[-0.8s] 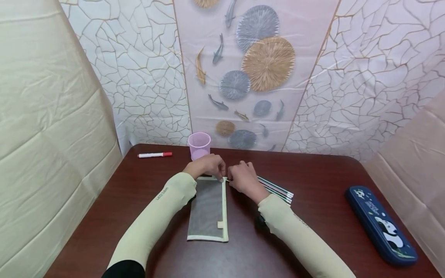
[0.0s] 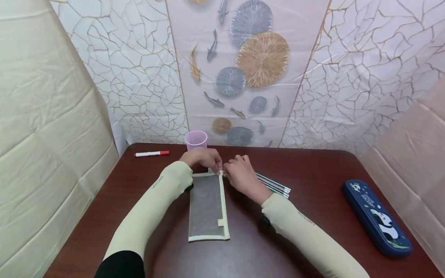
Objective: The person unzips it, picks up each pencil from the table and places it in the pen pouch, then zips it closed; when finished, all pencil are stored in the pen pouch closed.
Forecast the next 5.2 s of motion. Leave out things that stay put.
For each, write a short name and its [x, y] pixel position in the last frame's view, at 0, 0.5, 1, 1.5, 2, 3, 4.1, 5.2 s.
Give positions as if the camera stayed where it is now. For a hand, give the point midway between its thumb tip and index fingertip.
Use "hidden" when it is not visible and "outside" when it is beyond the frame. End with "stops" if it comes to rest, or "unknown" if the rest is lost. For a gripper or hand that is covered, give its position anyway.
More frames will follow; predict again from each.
mesh zipper pen pouch: [208, 206] [209, 205] [213, 198] [221, 198] [227, 204] [226, 200] [224, 209] [221, 207]
left hand: [224, 172] [221, 166] [220, 158] [224, 159] [229, 162] [228, 165] [231, 198] [207, 195]
right hand: [231, 174] [233, 197] [247, 222] [255, 219] [248, 198] [244, 194] [240, 200] [248, 204]

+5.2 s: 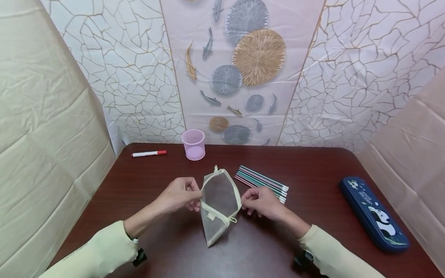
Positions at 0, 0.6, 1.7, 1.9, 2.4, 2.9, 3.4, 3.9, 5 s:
mesh zipper pen pouch: [219, 206] [215, 215] [216, 213] stops
teal striped pencil: [264, 176] [264, 176] [264, 176] [264, 176] [269, 175] [269, 173] [269, 172] [259, 160] [227, 191]
left hand: [205, 195] [217, 198] [224, 196] [224, 195] [224, 196] [221, 194] [222, 194] [222, 194] [223, 190]
right hand: [246, 203] [260, 173] [269, 173] [268, 174] [269, 172] [270, 172] [269, 171] [260, 157] [233, 188]

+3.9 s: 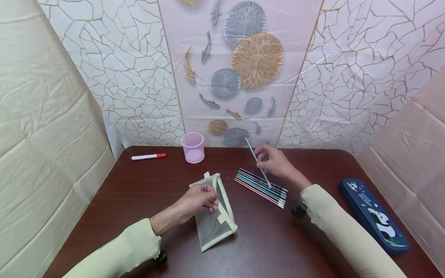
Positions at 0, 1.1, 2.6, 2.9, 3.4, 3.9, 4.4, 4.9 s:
teal striped pencil: [258, 162] [227, 194] hidden hidden hidden hidden hidden hidden
black striped pencil: [264, 180] [264, 180] [264, 180] [264, 180] [264, 180] [265, 179] [266, 178] [256, 165]
right hand: [260, 159] [232, 191] [258, 169] [265, 169] [266, 174] [265, 175] [264, 175] [256, 163]

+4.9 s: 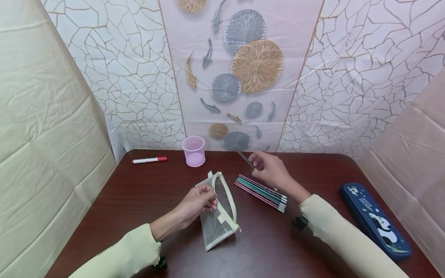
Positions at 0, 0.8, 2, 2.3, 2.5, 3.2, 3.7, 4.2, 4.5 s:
black striped pencil: [256, 168] [236, 184] [227, 200] [225, 200] hidden hidden hidden hidden hidden
right hand: [256, 166] [241, 179] [233, 194] [231, 196] [230, 198] [247, 181] [267, 174] [265, 181] [265, 182]

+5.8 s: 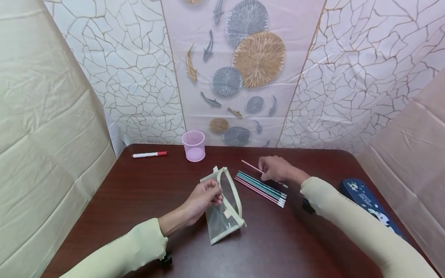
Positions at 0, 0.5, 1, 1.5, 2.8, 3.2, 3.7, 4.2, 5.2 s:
red striped pencil: [264, 174] [247, 166] [231, 181] [232, 192] hidden hidden hidden hidden hidden
right hand: [265, 174] [246, 163] [235, 178] [236, 188] [245, 178] [259, 170] [265, 177] [265, 179] [263, 176]

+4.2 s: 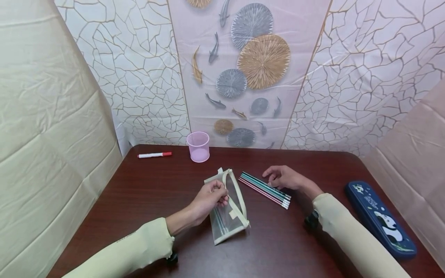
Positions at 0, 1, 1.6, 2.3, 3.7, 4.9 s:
dark green striped pencil: [267, 184] [269, 179] [255, 165] [241, 187] hidden hidden
right hand: [270, 180] [267, 177] [257, 162] [244, 178] [245, 177] [268, 178]

